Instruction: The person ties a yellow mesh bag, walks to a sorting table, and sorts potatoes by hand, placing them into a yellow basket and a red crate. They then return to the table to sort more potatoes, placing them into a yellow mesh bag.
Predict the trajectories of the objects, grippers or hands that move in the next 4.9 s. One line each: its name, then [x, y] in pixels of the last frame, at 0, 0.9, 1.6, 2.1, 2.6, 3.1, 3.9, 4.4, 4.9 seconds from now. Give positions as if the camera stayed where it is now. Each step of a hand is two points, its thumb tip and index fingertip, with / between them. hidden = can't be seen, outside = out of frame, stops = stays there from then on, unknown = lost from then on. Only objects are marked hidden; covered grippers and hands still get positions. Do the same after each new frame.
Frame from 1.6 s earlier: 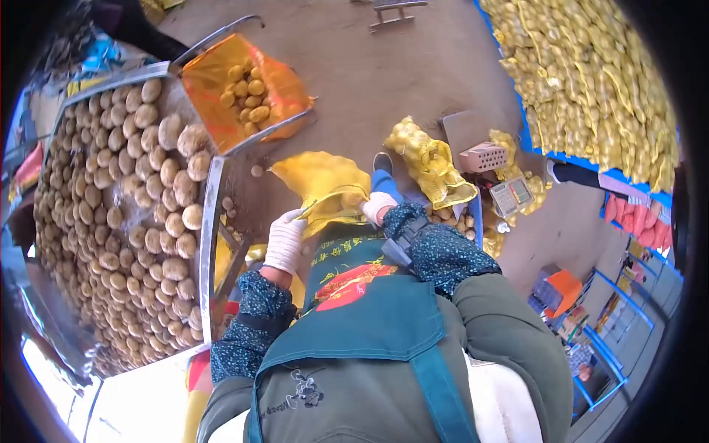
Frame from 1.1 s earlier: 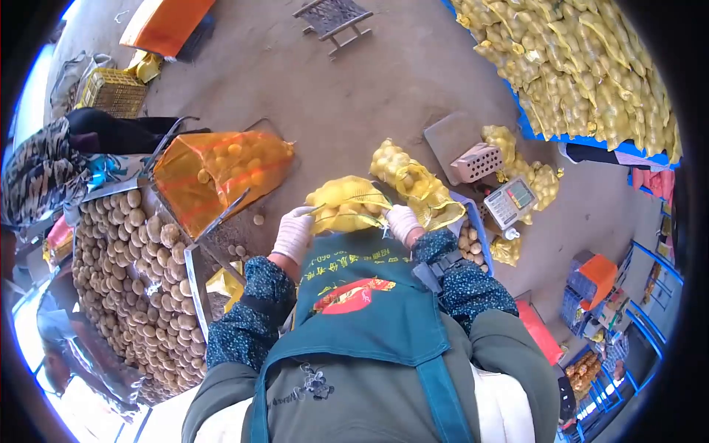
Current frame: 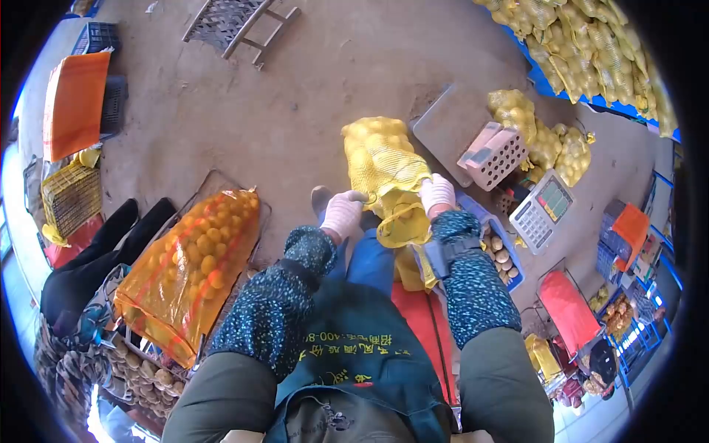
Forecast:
yellow mesh bag of potatoes: [383, 166] [357, 190] [319, 298] hidden hidden hidden hidden hidden hidden
left hand: [360, 199]/[366, 197] [294, 291]/[292, 269] [264, 407]/[260, 397] [207, 427]/[205, 424] [198, 408]/[194, 403] outside [229, 432]/[228, 429] [229, 431]/[227, 428] [235, 435]/[229, 432]
right hand: [424, 177]/[429, 181] [390, 260]/[396, 251] [308, 286]/[307, 272] [192, 414]/[186, 414] [189, 403]/[181, 404] [178, 415]/[177, 415] [198, 423]/[193, 426] [184, 416]/[177, 417] [148, 408]/[155, 407]

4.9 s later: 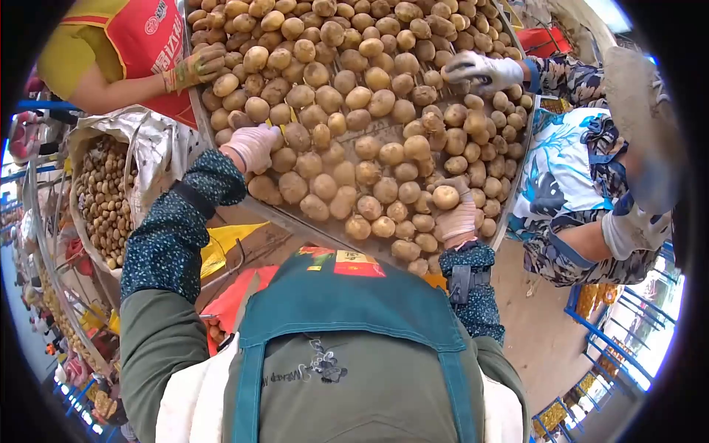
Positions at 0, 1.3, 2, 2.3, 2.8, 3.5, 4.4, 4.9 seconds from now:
pair of potatoes: hidden [314, 212] [203, 260] [207, 252] hidden hidden hidden hidden
pair of potatoes: hidden hidden hidden hidden hidden [298, 128] [316, 211] [309, 210]
left hand: [266, 158]/[270, 136] [323, 226]/[331, 190] [184, 254]/[197, 245] [195, 250]/[204, 249] [272, 152]/[273, 141] [303, 133]/[312, 119] [319, 187]/[332, 173] [299, 190]/[313, 181]
right hand: [461, 180]/[446, 181] [324, 183]/[321, 163] [363, 209]/[363, 202] [378, 211]/[376, 194] [383, 212]/[382, 195] [395, 164]/[395, 149] [365, 133]/[372, 121] [308, 139]/[324, 98]

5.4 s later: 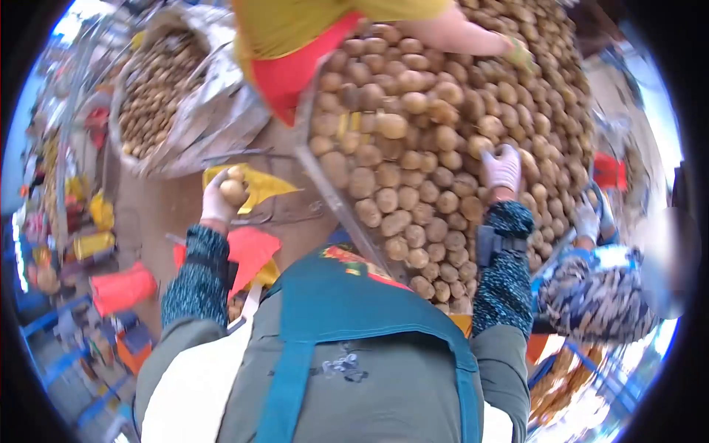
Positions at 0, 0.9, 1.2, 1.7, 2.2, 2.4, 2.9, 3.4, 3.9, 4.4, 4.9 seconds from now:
pair of potatoes: hidden hidden [410, 147] [335, 187] [226, 200] hidden hidden hidden hidden hidden hidden
pair of large potatoes: hidden [451, 143] [450, 155] [384, 182] [228, 191] hidden hidden hidden hidden hidden hidden
pair of potatoes: hidden hidden hidden hidden hidden hidden hidden [429, 113] [464, 104] [477, 116] [342, 182]
left hand: [225, 169]/[235, 169] [399, 136]/[400, 113] [410, 127]/[413, 131] [323, 153]/[357, 164] [207, 203]/[226, 200] [231, 201]/[241, 202] [411, 127]/[418, 107] [433, 106]/[426, 100] [467, 108]/[467, 93] [484, 119]/[486, 103] [331, 162]/[353, 159]
right hand: [482, 152]/[498, 149] [441, 145]/[441, 133] [447, 149]/[438, 141] [389, 173]/[368, 162] [250, 178]/[257, 179] [297, 209]/[298, 203] [411, 258]/[432, 239] [416, 259]/[435, 241] [421, 260]/[437, 244] [420, 262]/[435, 246] [411, 259]/[429, 243]

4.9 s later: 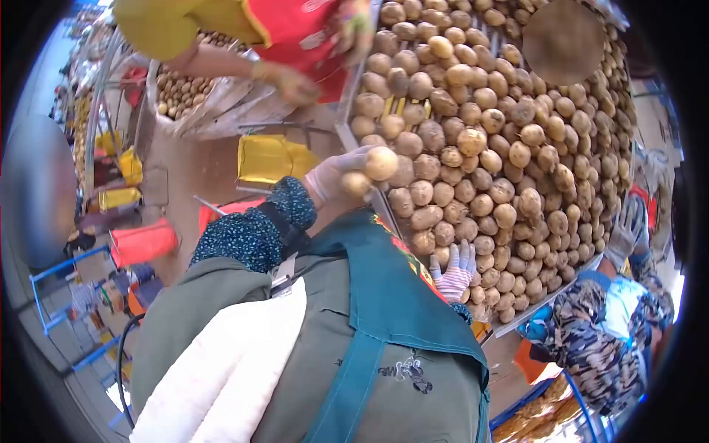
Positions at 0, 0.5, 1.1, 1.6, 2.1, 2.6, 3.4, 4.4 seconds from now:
round potato: hidden hidden hidden hidden hidden hidden [566, 212] [499, 250]
left hand: [361, 151]/[387, 149] [274, 142]/[264, 135] [344, 112]/[332, 105] [345, 124]/[336, 123] [337, 125]/[331, 120] [324, 132]/[320, 121] [348, 125]/[338, 124] [512, 226]/[511, 241]
right hand: [432, 259]/[453, 245] [435, 261]/[457, 248] [441, 268]/[461, 253] [442, 270]/[461, 254] [455, 268]/[464, 253] [543, 237]/[551, 231] [560, 216]/[570, 213] [490, 253]/[506, 234]

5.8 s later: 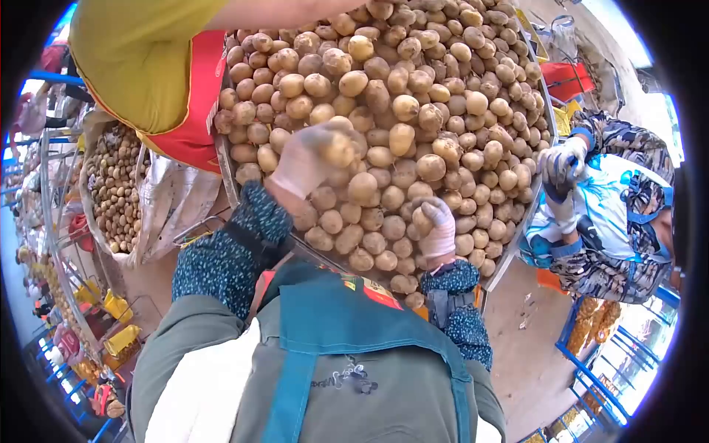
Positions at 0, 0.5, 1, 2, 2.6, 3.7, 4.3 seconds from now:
pair of potatoes: [339, 147] [349, 151] [308, 237] hidden hidden hidden hidden
oval potato: [422, 219] [392, 242] [335, 239] hidden hidden hidden hidden
left hand: [342, 135]/[354, 125] [336, 140]/[352, 120] [289, 213]/[324, 209] [232, 240]/[228, 233] [362, 273]/[378, 246] [417, 214]/[440, 206] [424, 227]/[432, 206]
right hand: [427, 206]/[422, 198] [395, 222]/[388, 211] [324, 251]/[332, 205] [420, 308]/[424, 291] [435, 311]/[452, 296] [455, 276]/[465, 261] [446, 276]/[460, 259]

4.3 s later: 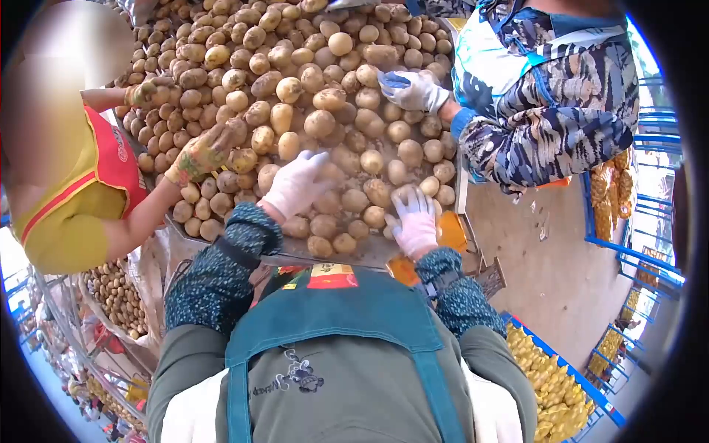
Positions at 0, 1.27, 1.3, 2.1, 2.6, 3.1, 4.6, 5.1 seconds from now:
pair of potatoes: hidden [283, 211] [286, 207] [299, 175] [272, 175] [197, 260] hidden hidden
large brown potato: hidden hidden hidden hidden hidden hidden [217, 218] [206, 230]
left hand: [324, 181]/[322, 159] [278, 197]/[285, 194] [279, 196]/[286, 192] [294, 154]/[315, 154] [255, 157]/[275, 157] [177, 252]/[192, 245] [202, 209]/[219, 200] [194, 215]/[207, 211]
right hand: [389, 220]/[395, 196] [353, 126]/[369, 106] [349, 124]/[368, 105] [313, 144]/[307, 148] [302, 192]/[304, 193] [406, 227]/[421, 220] [329, 225]/[322, 201] [378, 190]/[392, 164]

